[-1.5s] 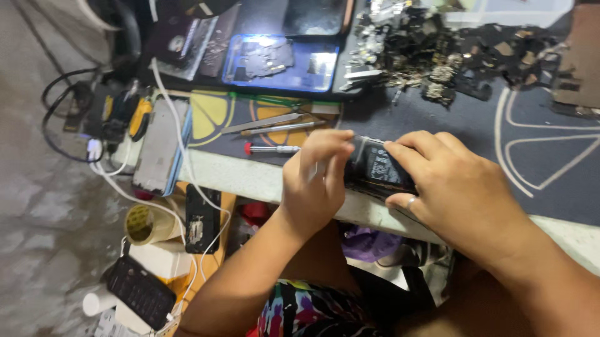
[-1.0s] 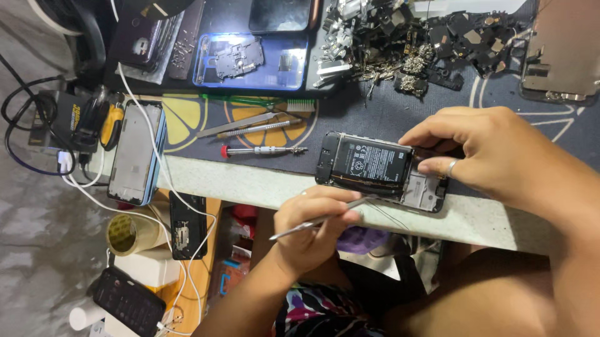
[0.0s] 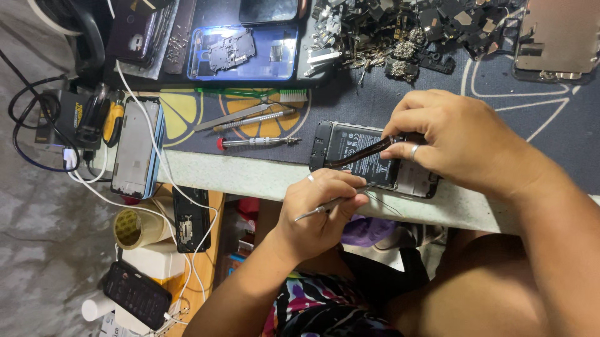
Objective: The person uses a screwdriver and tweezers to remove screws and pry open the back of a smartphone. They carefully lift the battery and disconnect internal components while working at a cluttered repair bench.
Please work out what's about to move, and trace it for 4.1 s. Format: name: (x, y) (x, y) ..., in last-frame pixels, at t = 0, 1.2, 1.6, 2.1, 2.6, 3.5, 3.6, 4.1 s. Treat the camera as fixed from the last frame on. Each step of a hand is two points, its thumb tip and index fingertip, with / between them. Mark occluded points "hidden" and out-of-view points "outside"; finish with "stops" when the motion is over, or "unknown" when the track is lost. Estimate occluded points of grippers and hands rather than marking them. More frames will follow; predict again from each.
thin metal pry tool: (326, 206) (353, 250) (328, 227) (384, 229) (364, 256) (287, 192) (288, 194) (294, 185)
left hand: (366, 199)/(352, 193) (383, 214)/(361, 213) (373, 201)/(364, 200) (389, 207)/(375, 207) (390, 222)/(367, 227) (318, 185)/(298, 180) (319, 185)/(299, 179) (323, 180)/(308, 173)
right hand: (388, 155)/(390, 137) (400, 152)/(390, 131) (397, 148)/(392, 130) (398, 146)/(392, 128) (398, 161)/(388, 125) (390, 192)/(383, 148) stops

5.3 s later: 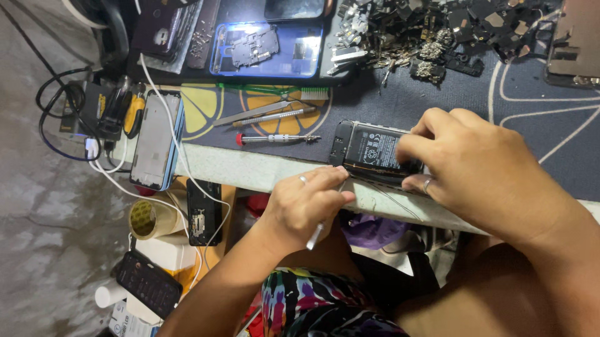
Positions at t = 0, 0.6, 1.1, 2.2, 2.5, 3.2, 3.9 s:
opened smartphone with exposed battery: (389, 155) (388, 163) (390, 181) (397, 140) (378, 143) stops
thin metal pry tool: (323, 220) (342, 228) (327, 213) (282, 234) (286, 184) (285, 179) (303, 169)
left hand: (341, 194)/(342, 190) (373, 217)/(361, 211) (354, 192)/(350, 177) (303, 194)/(299, 170) (309, 168)/(312, 152) (317, 170)/(283, 160) (332, 165)/(303, 151)
right hand: (408, 183)/(409, 156) (402, 140)/(407, 128) (407, 212)/(422, 160) (425, 146)/(410, 110) (400, 161)/(405, 107) (407, 186)/(401, 112) (406, 187)/(402, 113)

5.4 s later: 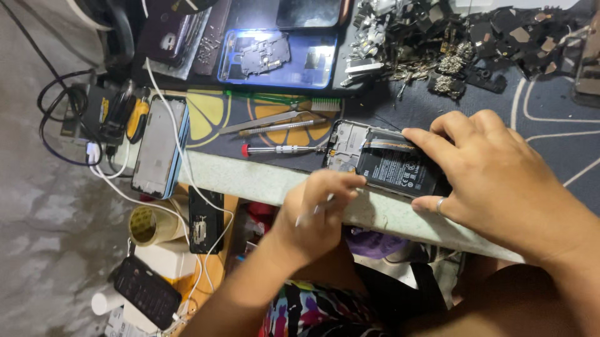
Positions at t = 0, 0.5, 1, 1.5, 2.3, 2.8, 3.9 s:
thin metal pry tool: (321, 205) (347, 244) (330, 200) (317, 215) (335, 202) (355, 246) (361, 250)
left hand: (343, 195)/(346, 189) (356, 220)/(350, 220) (341, 195)/(346, 189) (342, 202)/(352, 196) (350, 202)/(350, 196) (367, 225)/(350, 231) (372, 227)/(360, 231)
right hand: (418, 208)/(418, 130) (420, 209)/(415, 132) (417, 206)/(415, 130) (418, 209)/(414, 130) (416, 209)/(411, 133) (413, 207)/(414, 133) (407, 200)/(411, 130)

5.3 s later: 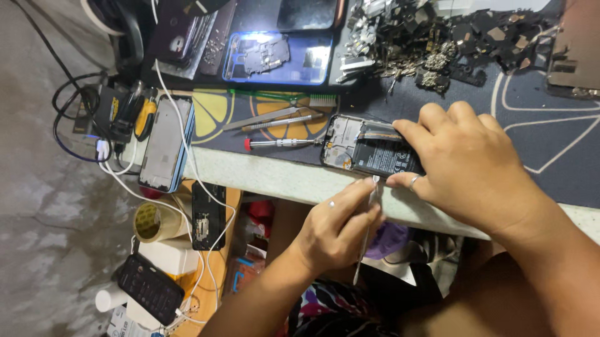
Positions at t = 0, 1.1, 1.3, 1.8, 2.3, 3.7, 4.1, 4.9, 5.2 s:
thin metal pry tool: (366, 232) (342, 233) (328, 216) (336, 214) (331, 230) (352, 188) (365, 240) (369, 227) (371, 226)
left hand: (377, 212)/(374, 203) (357, 210)/(350, 208) (344, 201)/(335, 203) (346, 202)/(343, 196) (352, 207)/(347, 204) (375, 193)/(373, 185) (380, 212)/(376, 205) (379, 217)/(372, 218) (379, 219)/(371, 220)
right hand: (395, 184)/(402, 123) (393, 185)/(402, 126) (393, 187)/(402, 126) (394, 186)/(401, 124) (395, 184)/(401, 124) (426, 197)/(404, 132) (425, 194)/(403, 131) (421, 196)/(403, 128) (409, 192)/(406, 130)

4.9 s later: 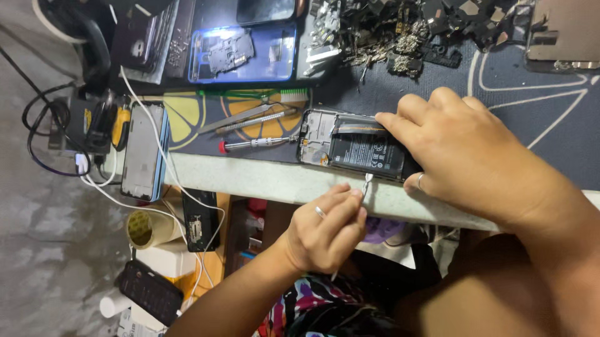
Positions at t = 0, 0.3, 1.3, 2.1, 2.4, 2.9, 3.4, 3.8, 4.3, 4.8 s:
thin metal pry tool: (352, 225) (357, 223) (345, 225) (354, 183) (354, 247) (380, 238) (377, 220) (360, 232) (379, 218) (377, 228)
left hand: (363, 214)/(355, 215) (365, 215)/(355, 217) (365, 217)/(363, 211) (374, 190)/(371, 182) (380, 219)/(374, 217) (384, 223)/(385, 217) (379, 222)/(381, 218) (379, 214)/(374, 215) (383, 225)/(385, 205) (392, 318)/(377, 241)
right hand: (409, 186)/(384, 117) (395, 184)/(386, 119) (408, 196)/(381, 124) (410, 191)/(381, 123) (413, 192)/(384, 126) (417, 185)/(386, 120) (409, 186)/(385, 120) (409, 186)/(387, 121) (401, 186)/(386, 118) (397, 186)/(390, 120)

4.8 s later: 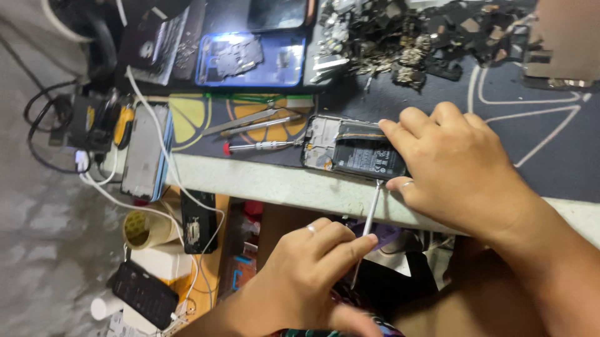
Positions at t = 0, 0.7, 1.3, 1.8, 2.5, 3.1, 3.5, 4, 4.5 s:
opened smartphone with exposed battery: (360, 149) (352, 149) (352, 149) (354, 150) (353, 151) stops
thin metal pry tool: (367, 229) (368, 225) (345, 221) (311, 197) (318, 194) (323, 194) (324, 197) (328, 190) (325, 196)
left hand: (378, 316)/(367, 242) (368, 249)/(366, 245) (339, 242)/(342, 218) (290, 239)/(307, 195) (301, 236)/(308, 209) (318, 214)/(314, 215) (321, 210)/(319, 205) (315, 216)/(313, 214) (323, 208)/(324, 200)
right hand: (388, 189)/(385, 125) (387, 190)/(384, 129) (391, 186)/(389, 132) (392, 186)/(391, 132) (388, 192)/(390, 133) (382, 197)/(378, 129) stops

